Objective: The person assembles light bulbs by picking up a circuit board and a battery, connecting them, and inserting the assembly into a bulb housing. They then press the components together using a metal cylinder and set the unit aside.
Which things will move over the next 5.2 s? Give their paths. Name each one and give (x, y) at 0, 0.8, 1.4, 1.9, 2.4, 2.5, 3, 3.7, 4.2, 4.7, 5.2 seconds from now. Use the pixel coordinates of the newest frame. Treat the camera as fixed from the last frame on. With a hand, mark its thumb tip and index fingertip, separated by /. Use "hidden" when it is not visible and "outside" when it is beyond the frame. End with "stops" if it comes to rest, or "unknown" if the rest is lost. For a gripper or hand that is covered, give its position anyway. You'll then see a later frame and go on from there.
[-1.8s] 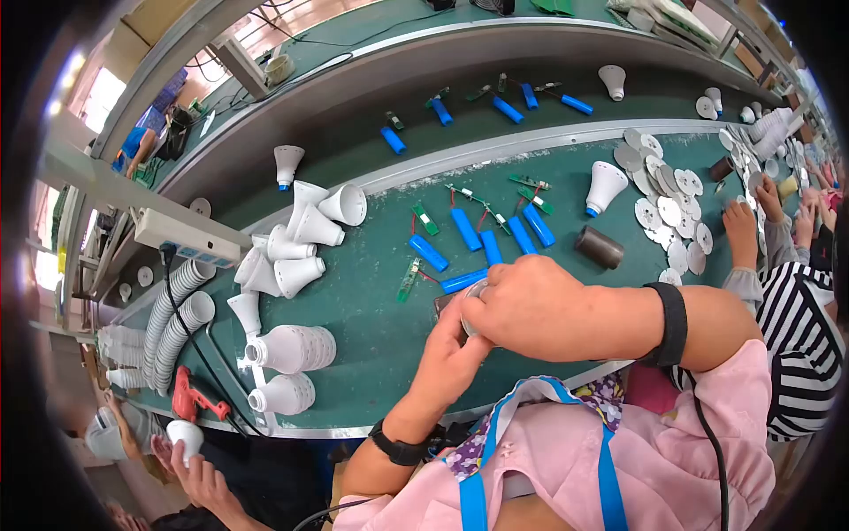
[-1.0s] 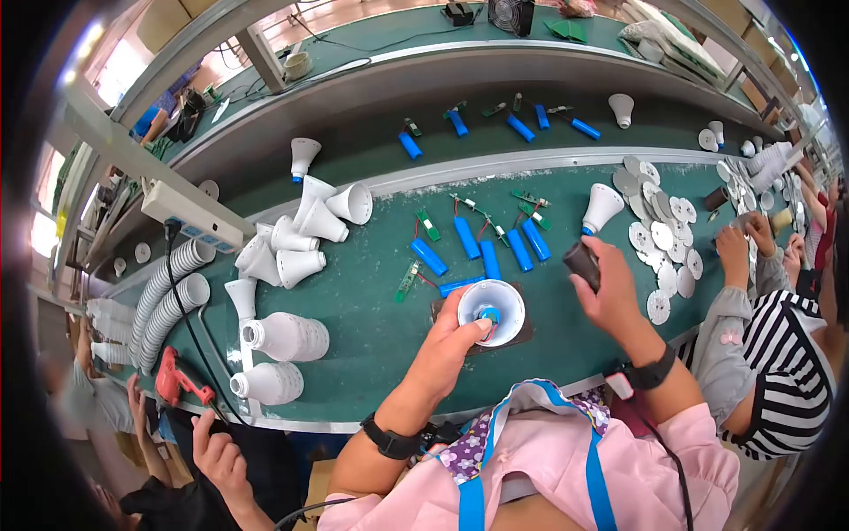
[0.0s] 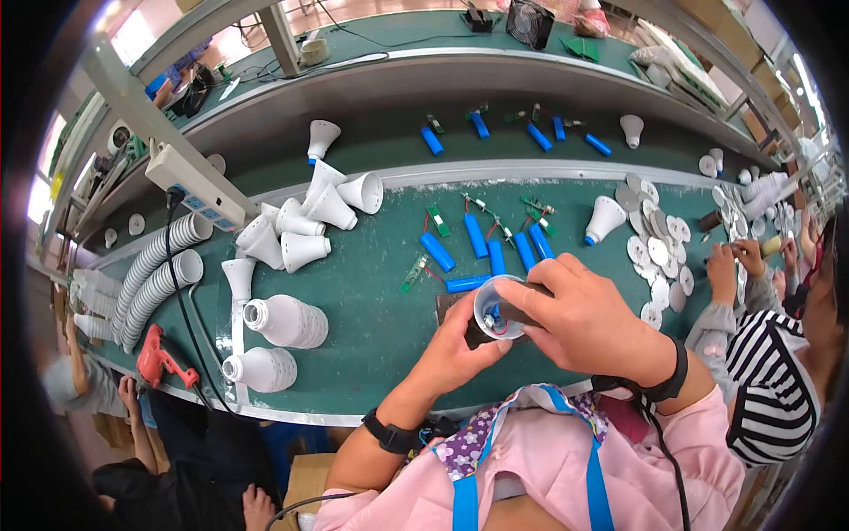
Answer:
dark metal cylinder: (523, 305) (520, 294) (563, 305) (580, 288) stops
white bulb housing: (499, 308) (499, 310) (500, 309) (557, 256) (618, 248) stops
blue battery with circuit board: (432, 141) (432, 141) (432, 141) (432, 141) (432, 141) (432, 141) (449, 129) hidden hidden (373, 294) (378, 294)
blue battery with circuit board: (479, 125) (479, 125) (479, 125) (479, 125) (479, 125) (479, 125) (479, 125) (477, 127) (383, 270) (395, 271) (395, 270)
blue battery with circuit board: (540, 137) (540, 137) (540, 137) (540, 137) (540, 137) (540, 137) (540, 137) (562, 127) (517, 170) (521, 222) (521, 222)
blue battery with circuit board: (558, 129) (558, 129) (558, 129) (558, 129) (558, 129) (558, 129) (558, 129) (558, 129) (558, 129) (579, 124) (573, 135)
blue battery with circuit board: (598, 145) (598, 145) (598, 145) (598, 145) (598, 145) (598, 145) (599, 128) (570, 163) (580, 161) (590, 159) (585, 152)
left hand: (511, 345)/(503, 289) (510, 341)/(501, 288) (456, 318)/(447, 284) (433, 282)/(430, 261) (474, 178)/(457, 146) (475, 166)/(458, 137) (470, 142)/(461, 130) (484, 131)/(467, 134) (396, 274)/(379, 272) (400, 280)/(383, 264) (408, 270)/(395, 249)
right hand: (539, 328)/(507, 286) (529, 318)/(502, 271) (548, 313)/(561, 259) (575, 245)/(570, 225) (629, 193)/(639, 177) (615, 165)/(622, 152) (590, 127)/(594, 129) (561, 137)/(567, 141) (521, 179)/(537, 182) (569, 129)/(585, 142) (574, 129)/(582, 137)

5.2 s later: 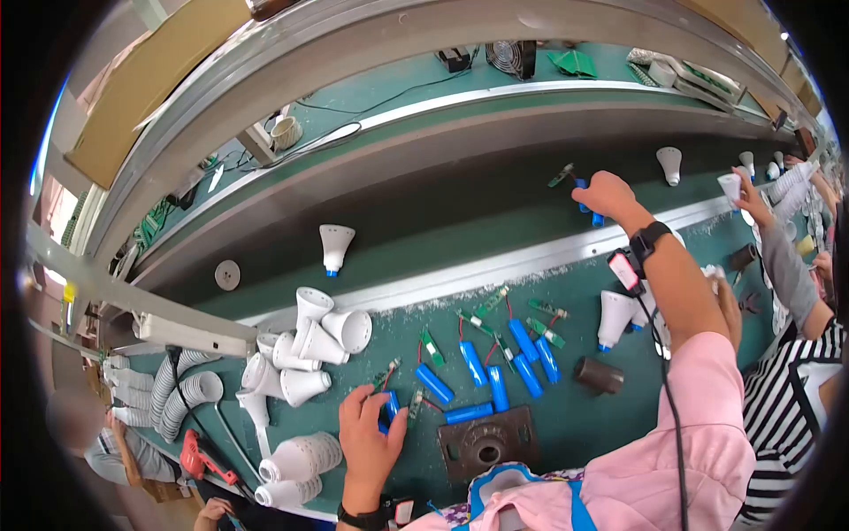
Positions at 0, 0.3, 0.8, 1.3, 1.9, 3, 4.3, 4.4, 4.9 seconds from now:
white bulb housing: (348, 329) (348, 329) (348, 329) (348, 329) (354, 321) (473, 458) (455, 450) (454, 448) (453, 435)
blue battery with circuit board: (581, 194) (525, 320) (419, 468) (417, 473) (415, 482) stops
blue battery with circuit board: (597, 218) (558, 329) (517, 434) (472, 517) (495, 446) hidden (497, 487) (498, 483) (506, 459)
left hand: (401, 415)/(384, 399) (394, 454)/(378, 443) (408, 492)/(389, 480) (420, 492)/(425, 471) (356, 376)/(340, 337) (460, 499)/(447, 474) (425, 487)/(419, 474) (426, 483)/(425, 474) (420, 480)/(425, 468)
right hand: (580, 196)/(592, 200) (530, 347)/(551, 341) (432, 485)/(443, 465) (433, 506)/(424, 501) (483, 464)/(479, 452) (472, 488)/(460, 478) (475, 499)/(458, 485) (475, 497)/(463, 484) (510, 476)/(506, 469)

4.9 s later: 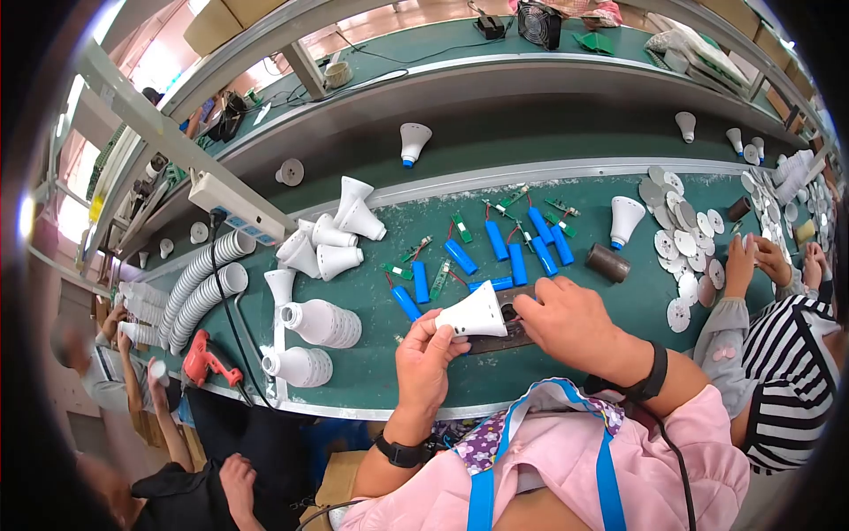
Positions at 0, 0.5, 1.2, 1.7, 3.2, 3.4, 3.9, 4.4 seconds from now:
dark metal cylinder: (608, 263) (608, 263) (608, 263) (608, 263) (590, 272) (534, 308) (537, 303) (526, 308)
white bulb housing: (474, 312) (494, 304) (513, 303) (508, 297) (514, 302) (508, 303) stops
blue battery with circuit board: (528, 308) (510, 305) (509, 309) hidden (513, 308) (511, 309) (506, 311) (504, 315)
left hand: (444, 326)/(450, 318) (455, 313)/(463, 301) (517, 329)/(500, 298) (512, 326)/(505, 296) (508, 312)/(512, 288) (507, 312)/(513, 286) (489, 308)/(512, 287) (491, 307)/(513, 287)
right hand: (533, 324)/(529, 310) (512, 323)/(512, 303) (524, 313)/(521, 303) (520, 314)/(523, 303) (581, 287)/(585, 238) (544, 324)/(523, 284) (536, 316)/(506, 276) (536, 320)/(505, 285)

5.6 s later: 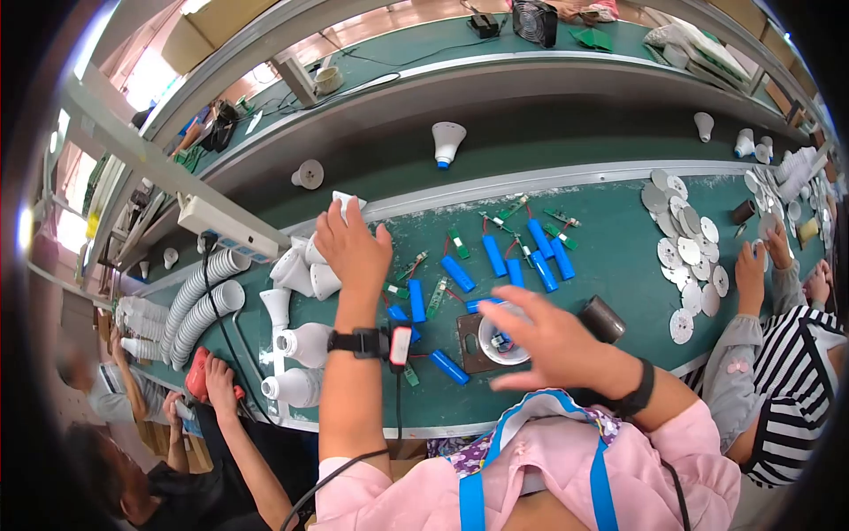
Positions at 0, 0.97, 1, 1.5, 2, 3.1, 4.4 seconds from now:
white bulb housing: (346, 206) (395, 211) (398, 210) (401, 223) (489, 352) (491, 372) (501, 374)
blue battery with circuit board: (562, 259) (562, 259) (564, 258) (573, 249) (546, 376) (538, 398) (542, 397)
left hand: (376, 225)/(352, 195) (389, 230)/(380, 201) (392, 233)/(382, 202) (410, 255)/(383, 209) (479, 386)/(464, 348) (477, 393)/(465, 359) (480, 394)/(479, 358)
right hand: (502, 383)/(491, 307) (582, 218)/(587, 207) (573, 216)/(578, 209) (586, 219)/(588, 217) (508, 347)/(504, 352) (508, 381)/(494, 376) (514, 374)/(500, 373)

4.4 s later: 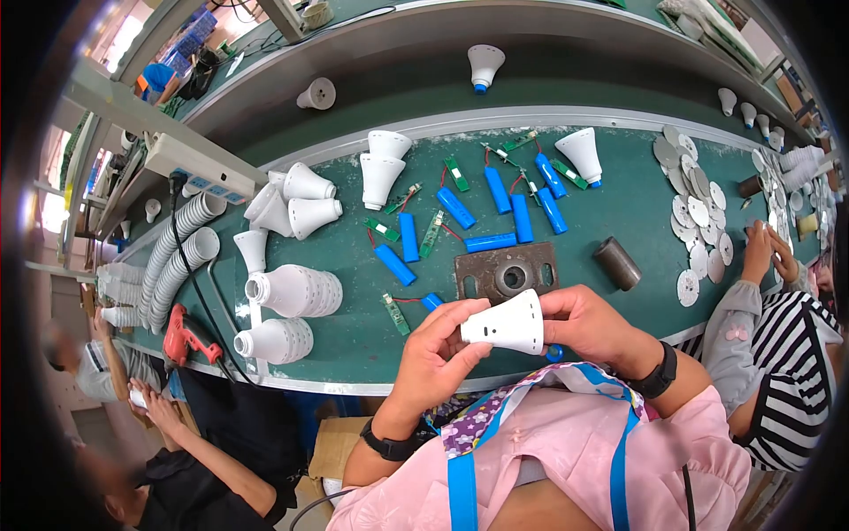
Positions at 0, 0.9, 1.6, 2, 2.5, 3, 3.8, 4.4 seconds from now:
white bulb housing: (507, 324) (511, 322) (497, 305) (483, 299) (464, 287) (486, 287) (509, 282) (518, 279)
blue battery with circuit board: (554, 352) (548, 353) (523, 340) (512, 333) (509, 315) (505, 286) (522, 289) (523, 280)
left hand: (485, 346)/(485, 304) (487, 348)/(487, 304) (475, 329)/(459, 297) (454, 313)/(461, 303) (427, 301)/(435, 280) (440, 301)/(458, 292) (464, 289)/(474, 266) (524, 299)/(515, 268)
right hand: (527, 324)/(508, 323) (536, 321)/(511, 315) (522, 314)/(495, 304) (511, 320)/(491, 299) (509, 323)/(524, 307) (517, 300)/(511, 273) (532, 295)/(525, 282) (539, 281)/(531, 271)

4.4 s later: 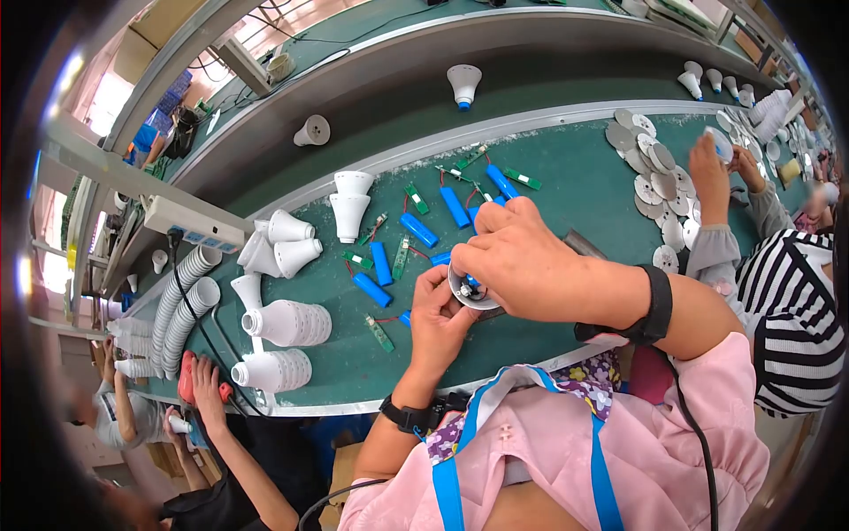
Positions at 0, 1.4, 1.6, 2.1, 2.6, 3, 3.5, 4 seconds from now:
dark metal cylinder: (584, 246) (569, 244) (527, 254) (479, 277) (456, 261) (474, 253) (546, 247) (568, 252)
left hand: (486, 301)/(473, 274) (467, 284)/(469, 254) (466, 283)/(468, 254) (448, 284)/(467, 253) (448, 284)/(467, 253) (449, 283)/(467, 255) (395, 253)/(373, 232) (362, 233)/(327, 212)
right hand: (488, 280)/(476, 272) (563, 258)/(558, 216) (519, 268)/(508, 213) (489, 292)/(452, 258) (465, 270)/(433, 232) (476, 267)/(434, 217) (541, 264)/(527, 220) (471, 315)/(457, 242)

